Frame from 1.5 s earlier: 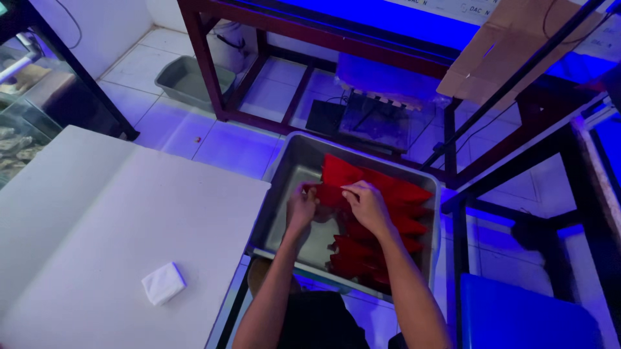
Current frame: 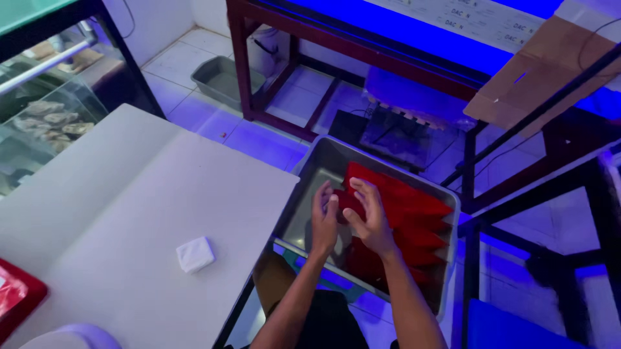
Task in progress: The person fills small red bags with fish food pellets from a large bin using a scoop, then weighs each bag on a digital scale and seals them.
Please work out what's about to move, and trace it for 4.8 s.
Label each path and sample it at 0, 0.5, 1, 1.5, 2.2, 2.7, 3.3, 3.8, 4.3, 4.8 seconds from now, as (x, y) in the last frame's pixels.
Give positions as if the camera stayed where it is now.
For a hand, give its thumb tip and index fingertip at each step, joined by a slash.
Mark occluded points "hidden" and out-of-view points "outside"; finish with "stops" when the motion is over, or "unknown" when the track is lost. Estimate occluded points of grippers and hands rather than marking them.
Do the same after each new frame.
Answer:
empty red pouch with clear window: (14, 294) (14, 294) (14, 294) outside (101, 338) outside outside outside outside outside
left hand: (335, 199)/(328, 183) (256, 236)/(254, 205) outside outside outside outside outside outside outside outside
right hand: (344, 209)/(353, 181) (280, 247)/(278, 208) (44, 334)/(10, 325) outside (108, 289)/(90, 272) outside outside outside outside outside

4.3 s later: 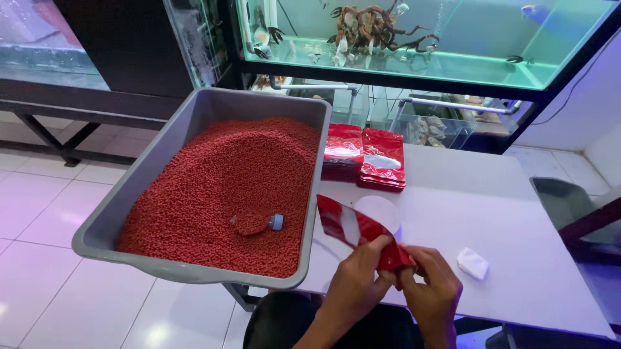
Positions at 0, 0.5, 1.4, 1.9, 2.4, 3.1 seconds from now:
empty red pouch with clear window: (359, 234) (370, 214) (415, 231) (419, 239) (401, 232) (343, 209)
left hand: (386, 272)/(387, 238) (398, 247)/(403, 215) (383, 199)/(374, 181) (361, 210)/(361, 218) (422, 259)/(435, 235) (367, 222)/(331, 196)
right hand: (408, 260)/(404, 248) (411, 250)/(412, 239) (436, 300)/(440, 253) (454, 264)/(447, 250) (403, 275)/(414, 255) (365, 249)/(371, 200)

